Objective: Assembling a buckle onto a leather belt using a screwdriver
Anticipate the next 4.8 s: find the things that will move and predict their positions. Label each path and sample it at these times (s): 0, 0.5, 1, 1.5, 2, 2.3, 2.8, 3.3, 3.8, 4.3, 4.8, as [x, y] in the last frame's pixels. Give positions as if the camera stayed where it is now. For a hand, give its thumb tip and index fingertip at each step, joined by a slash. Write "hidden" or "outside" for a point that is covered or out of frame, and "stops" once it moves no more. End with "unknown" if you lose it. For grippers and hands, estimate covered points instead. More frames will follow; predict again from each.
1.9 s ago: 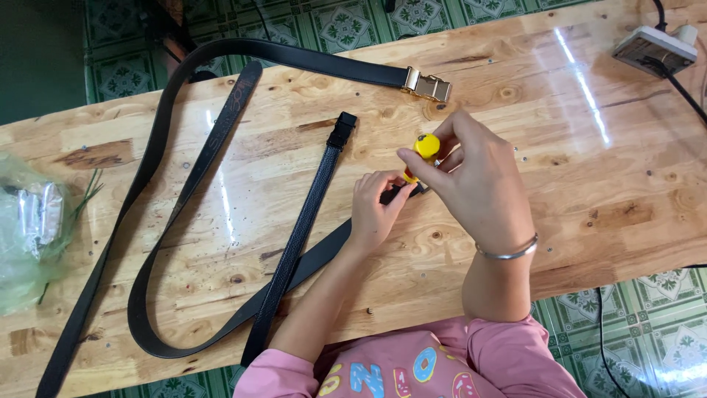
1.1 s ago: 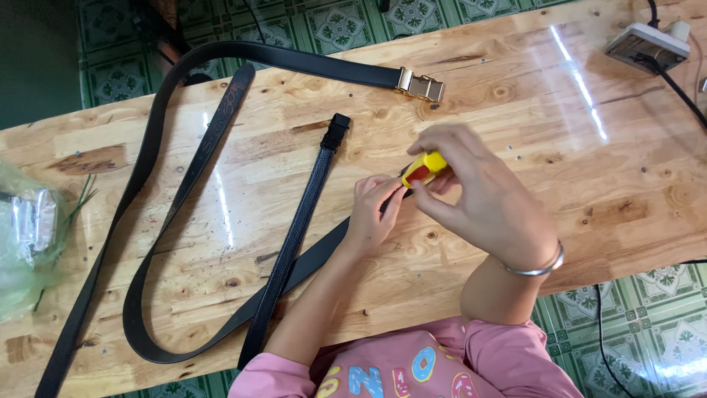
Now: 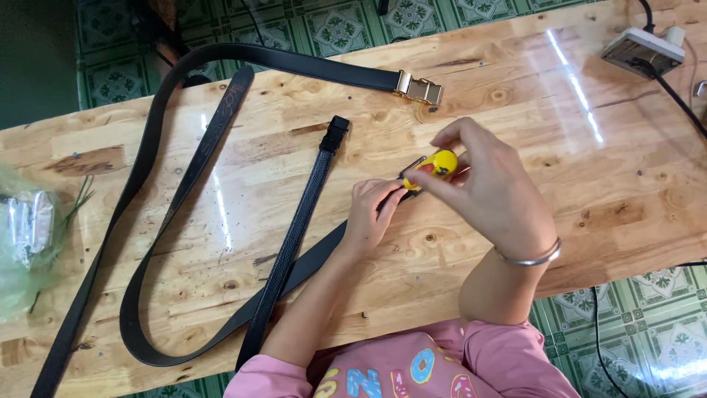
yellow and red screwdriver: [428, 172] [423, 166] [422, 163] [426, 174] [416, 165] [408, 172] [411, 162] [421, 174] [436, 186] [424, 167] [424, 174]
right hand: [411, 178]/[437, 149] [398, 177]/[424, 152] [387, 167]/[426, 156] [399, 176]/[431, 144] [411, 183]/[413, 141] [413, 190]/[404, 158] [392, 171]/[433, 156] [398, 318]/[377, 318] [382, 335]/[424, 349] [402, 172]/[427, 147] [436, 184]/[420, 148]

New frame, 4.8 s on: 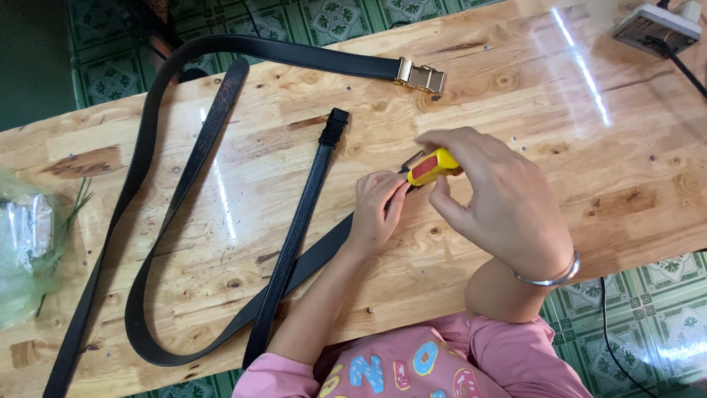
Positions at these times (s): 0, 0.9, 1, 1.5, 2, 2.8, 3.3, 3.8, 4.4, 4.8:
right hand: [439, 179]/[421, 141] [417, 178]/[421, 156] [428, 187]/[411, 153] [422, 186]/[420, 141] [409, 172]/[436, 136] [403, 182]/[423, 140] [422, 161]/[434, 149] [407, 171]/[437, 155] [427, 182]/[409, 140] [410, 181]/[394, 147]

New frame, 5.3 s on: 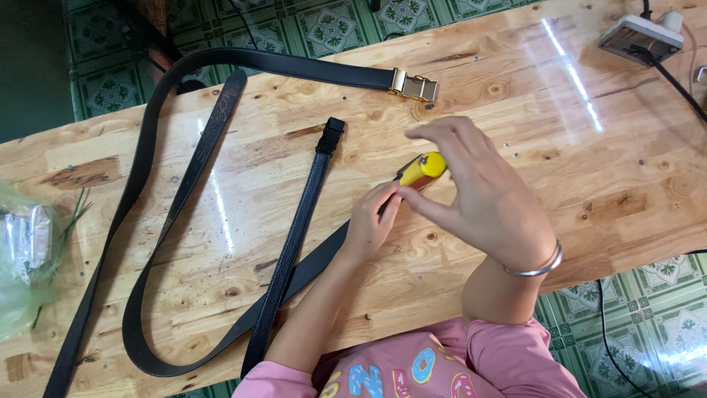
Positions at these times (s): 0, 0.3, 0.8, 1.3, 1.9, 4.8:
left hand: [401, 195]/[405, 189] [399, 193]/[405, 187] [401, 193]/[402, 190] [400, 194]/[400, 175] [396, 192]/[404, 185] [350, 176]/[344, 165]
right hand: [403, 188]/[409, 143] [407, 177]/[397, 140] [409, 190]/[399, 155] [392, 186]/[403, 141] [392, 173]/[390, 133] [412, 159]/[412, 132]

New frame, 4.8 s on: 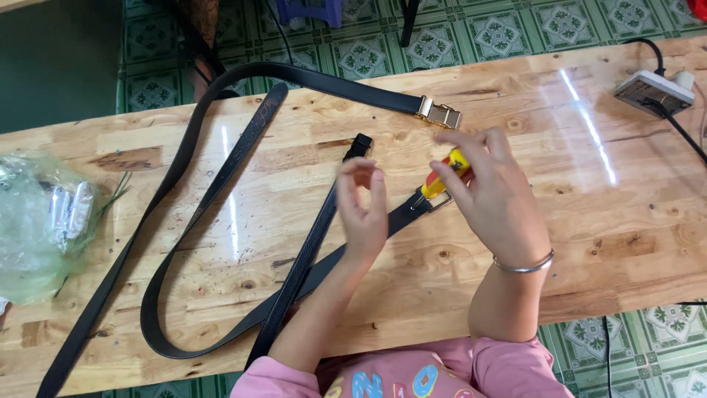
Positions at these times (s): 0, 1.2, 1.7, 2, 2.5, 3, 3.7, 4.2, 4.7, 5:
yellow and red screwdriver: [442, 177] [424, 176] [429, 172] [426, 174] [431, 175] [428, 174] [430, 171] [420, 176] [429, 170] [427, 171]
left hand: [379, 178]/[374, 169] [393, 185]/[396, 185] stops
right hand: [437, 167]/[439, 144] [415, 185]/[417, 169] [425, 175]/[424, 153] [429, 180]/[425, 148] [426, 179]/[424, 161] [419, 185]/[423, 161] [429, 172]/[431, 148] [419, 186]/[422, 154] [420, 170]/[425, 145] [428, 176]/[418, 158]

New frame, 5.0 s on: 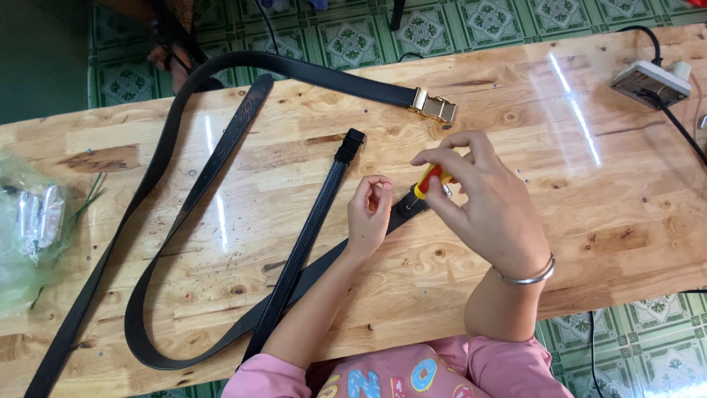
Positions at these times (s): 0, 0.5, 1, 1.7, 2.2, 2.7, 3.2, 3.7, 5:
yellow and red screwdriver: [429, 180] [429, 184] [434, 182] [431, 181] [426, 184] [433, 187] [443, 185] [434, 183] [439, 187]
right hand: [430, 185]/[418, 166] [423, 190]/[422, 164] [430, 192]/[427, 158] [440, 190]/[425, 159] [421, 193]/[421, 158] [432, 190]/[425, 165] [427, 182]/[435, 175] [433, 197]/[425, 165] [433, 189]/[438, 151]

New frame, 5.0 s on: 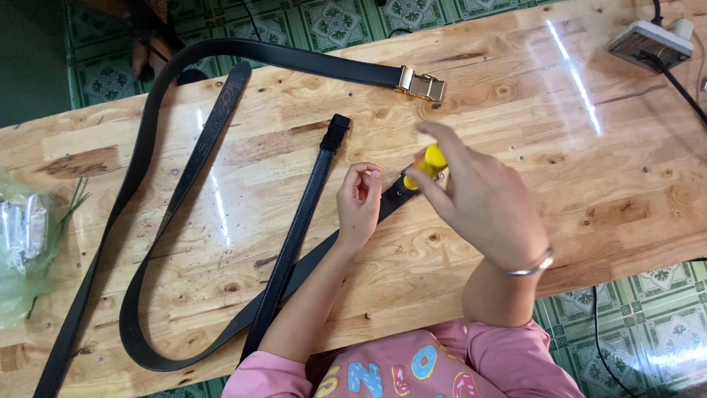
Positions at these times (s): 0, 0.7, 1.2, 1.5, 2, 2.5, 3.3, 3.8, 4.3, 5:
yellow and red screwdriver: [423, 169] [420, 169] [418, 170] [422, 166] [445, 160] [426, 169] [428, 179] [426, 167] stops
right hand: [416, 172]/[421, 131] [421, 177]/[415, 131] [418, 186]/[412, 160] [421, 173]/[417, 153] [445, 153]/[461, 133] [422, 179]/[425, 151] [411, 184]/[416, 167] [436, 178]/[420, 138] [441, 180]/[428, 142] [413, 180]/[419, 167]

